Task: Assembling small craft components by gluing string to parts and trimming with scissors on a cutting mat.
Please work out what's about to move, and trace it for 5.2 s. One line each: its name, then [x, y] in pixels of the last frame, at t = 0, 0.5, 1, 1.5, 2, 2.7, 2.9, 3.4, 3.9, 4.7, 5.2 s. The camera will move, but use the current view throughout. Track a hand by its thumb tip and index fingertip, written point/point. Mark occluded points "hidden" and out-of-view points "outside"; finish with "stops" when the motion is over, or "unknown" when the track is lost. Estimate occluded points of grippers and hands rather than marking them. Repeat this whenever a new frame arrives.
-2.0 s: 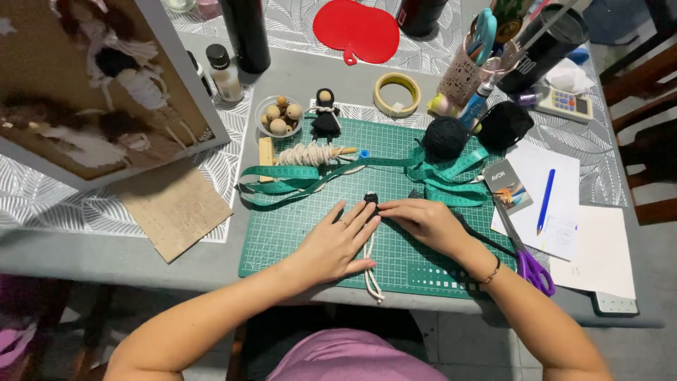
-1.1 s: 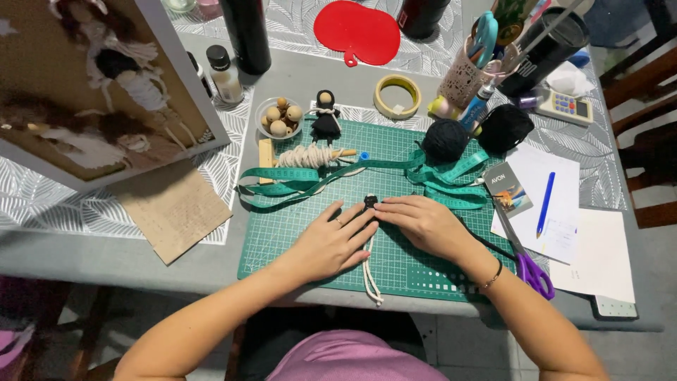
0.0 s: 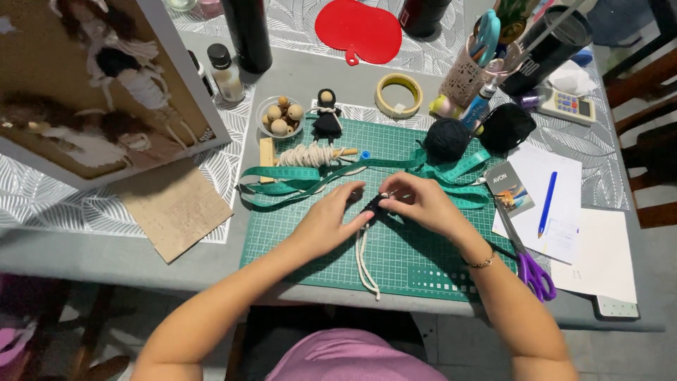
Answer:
black yarn doll body with white cord legs: [374, 206] [387, 202] [396, 210] [396, 208] [398, 214] [394, 206] [395, 207] [395, 206] [385, 205] [376, 202] [373, 204]
left hand: [369, 218]/[365, 185] [390, 208]/[396, 208] [394, 212]/[400, 213] [394, 211]/[401, 212] [392, 215]/[398, 217] [391, 210]/[397, 212] [392, 211]/[399, 209] [392, 209]/[400, 202] [398, 209]/[404, 195] [400, 205]/[400, 198] [395, 205]/[394, 201]
right hand: [382, 206]/[381, 190] [393, 209]/[383, 189] [400, 221]/[399, 200] [401, 222]/[398, 198] [397, 227]/[398, 206] [408, 205]/[406, 197] [407, 206]/[407, 198] [410, 213]/[411, 204] [405, 212]/[405, 204] [399, 208]/[400, 204] [393, 208]/[395, 205]

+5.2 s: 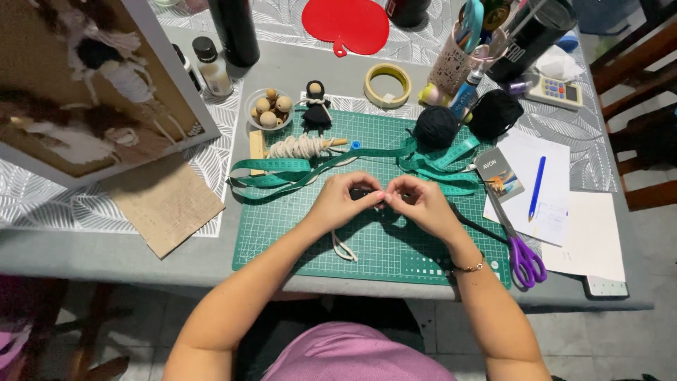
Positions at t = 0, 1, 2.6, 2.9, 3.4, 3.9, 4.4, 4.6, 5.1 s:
black yarn doll body with white cord legs: [363, 194] [380, 188] [384, 185] stops
length of white cord: [335, 165] [335, 165] [335, 165] [335, 165] [338, 160] [388, 164] [446, 108] [474, 94] [459, 139]
green measuring tape: [383, 153] [383, 153] [383, 153] [383, 153] [348, 195] [343, 199] [351, 198] [356, 197] [359, 200]
right hand: [383, 198]/[384, 195] [393, 186]/[392, 174] [392, 174]/[388, 166] [374, 157]/[370, 130] [362, 165]/[359, 157] [418, 163]/[417, 154] [492, 140]/[517, 97] [528, 119]/[548, 88] [497, 135]/[490, 128]

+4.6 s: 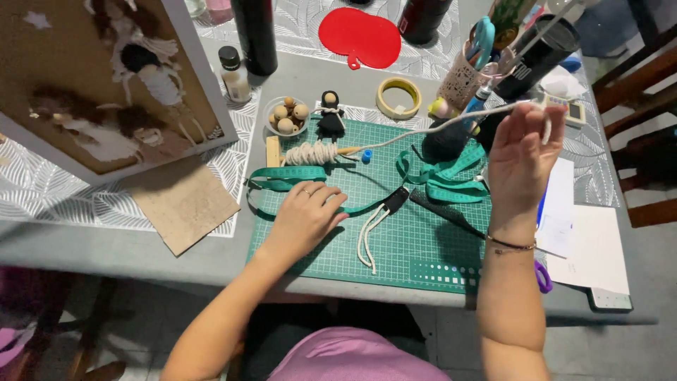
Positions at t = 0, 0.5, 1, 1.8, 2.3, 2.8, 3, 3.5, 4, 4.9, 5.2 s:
length of white cord: [481, 113] [469, 155] [408, 195] [383, 203] [418, 195] [402, 214] [398, 212] [450, 189] [367, 195] [359, 180] [352, 178]
green measuring tape: [365, 208] [369, 211] [369, 211] [344, 218] [372, 188] [388, 206] [392, 197] [390, 177] [378, 180] [365, 188] [361, 187]
left hand: [346, 213]/[342, 198] [361, 182]/[365, 153] [399, 194]/[406, 191] [329, 214]/[329, 207] [322, 195]/[320, 189] [357, 207]/[357, 204] [370, 203]/[369, 197] [327, 182]/[325, 175] [361, 187]/[367, 171] [317, 173]/[329, 169] [285, 172]/[298, 171]
right hand: [533, 139]/[553, 110] [504, 153]/[497, 147] [405, 195]/[402, 188] [381, 202]/[375, 201] [421, 194]/[417, 191] [408, 211]/[405, 211] [404, 209]/[401, 210] [452, 188]/[447, 190] [371, 193]/[368, 189] [406, 186]/[395, 189] [424, 183]/[412, 184]

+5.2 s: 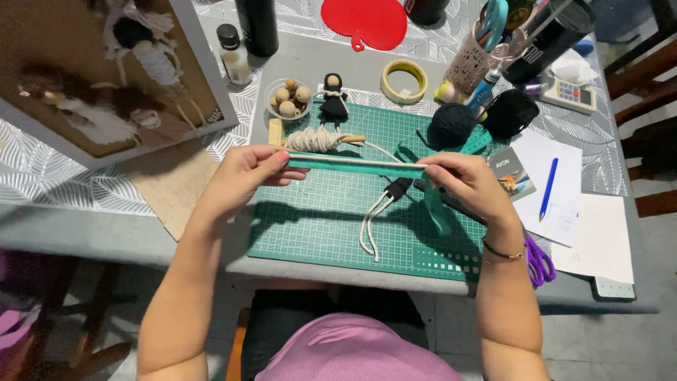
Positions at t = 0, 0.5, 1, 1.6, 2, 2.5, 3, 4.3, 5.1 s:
length of white cord: [354, 161] [346, 161] [337, 179] [362, 185] [347, 177] [348, 181] [347, 178] [331, 182] [278, 200]
green measuring tape: [365, 169] [368, 162] [365, 179] [418, 171] [448, 170] stops
purple-handled scissors: [533, 252] [533, 252] [533, 252] [533, 252] [522, 223] [527, 235] [519, 266] [527, 239] [518, 205]
small blue cap: [371, 142] [371, 142] [371, 142] [371, 142] [371, 142] [371, 142] [371, 142] [371, 142] [386, 171]
left hand: [286, 154]/[299, 153] [269, 155]/[280, 155] [269, 180]/[275, 171] [393, 176]/[393, 171] [388, 163]/[386, 162] [395, 165]/[395, 171] [402, 163]/[402, 172] [349, 186]/[345, 188] [360, 197]/[362, 185]
right hand: [429, 167]/[416, 168] [428, 164]/[419, 161] [408, 175]/[403, 171] [406, 179]/[401, 175] [515, 229]/[511, 215] [536, 263]/[538, 240] [496, 278]/[505, 275] [530, 268]/[537, 236] [385, 174]/[387, 164]

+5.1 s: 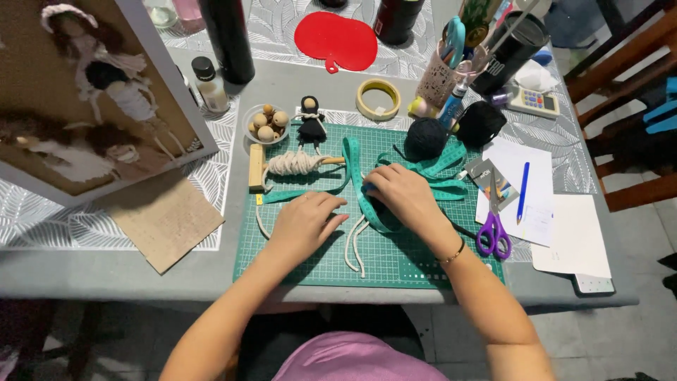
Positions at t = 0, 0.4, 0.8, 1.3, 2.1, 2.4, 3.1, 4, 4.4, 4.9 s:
black yarn doll body with white cord legs: [381, 198] [381, 198] [381, 198] [381, 198] [369, 226] [367, 222] stops
length of white cord: [262, 225] [261, 222] [294, 227] [304, 237] [324, 225] [366, 195] [368, 203] stops
green measuring tape: [358, 180] [358, 180] [364, 195] [385, 89] [387, 157] stops
small blue cap: [368, 188] [389, 127] [378, 132] stops
left hand: [343, 216]/[344, 205] [349, 198]/[350, 195] [341, 199]/[343, 196] [333, 192]/[330, 190] [328, 228]/[320, 227] [366, 200]/[363, 196] [336, 211]/[334, 207] [344, 229]/[351, 220] [351, 224]/[352, 215] [359, 235]/[361, 231]
right hand: [367, 191]/[368, 181] [388, 134]/[386, 123] [378, 194]/[382, 174] [394, 97]/[395, 83] [367, 234]/[361, 223] [375, 206]/[370, 196] [399, 226]/[397, 219] [390, 240]/[386, 240] [390, 227]/[389, 222] [371, 238]/[375, 234]

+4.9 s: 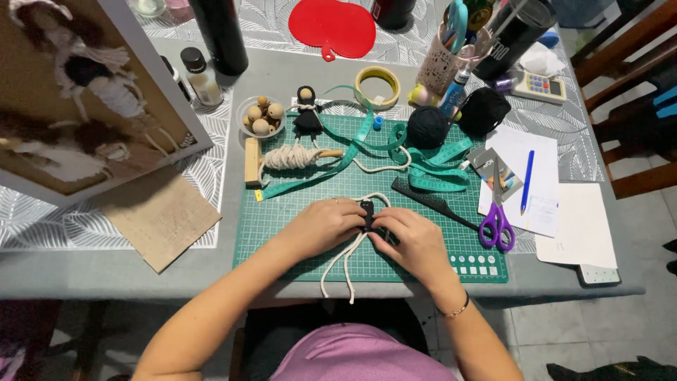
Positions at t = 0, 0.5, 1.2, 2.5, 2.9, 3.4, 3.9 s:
black yarn doll body with white cord legs: [366, 215] [367, 213] [366, 214] [364, 215] [368, 225] [371, 230] [374, 223]
left hand: [358, 230]/[360, 225] [357, 228]/[363, 221] [340, 245]/[362, 224] [347, 227]/[351, 209] [352, 224]/[360, 216] [358, 232]/[363, 218] [361, 227]/[366, 213]
right hand: [371, 232]/[375, 229] [376, 228]/[373, 225] [392, 234]/[375, 226] [377, 213]/[368, 207] [383, 225]/[375, 216] [386, 231]/[381, 219] [370, 227]/[376, 222]

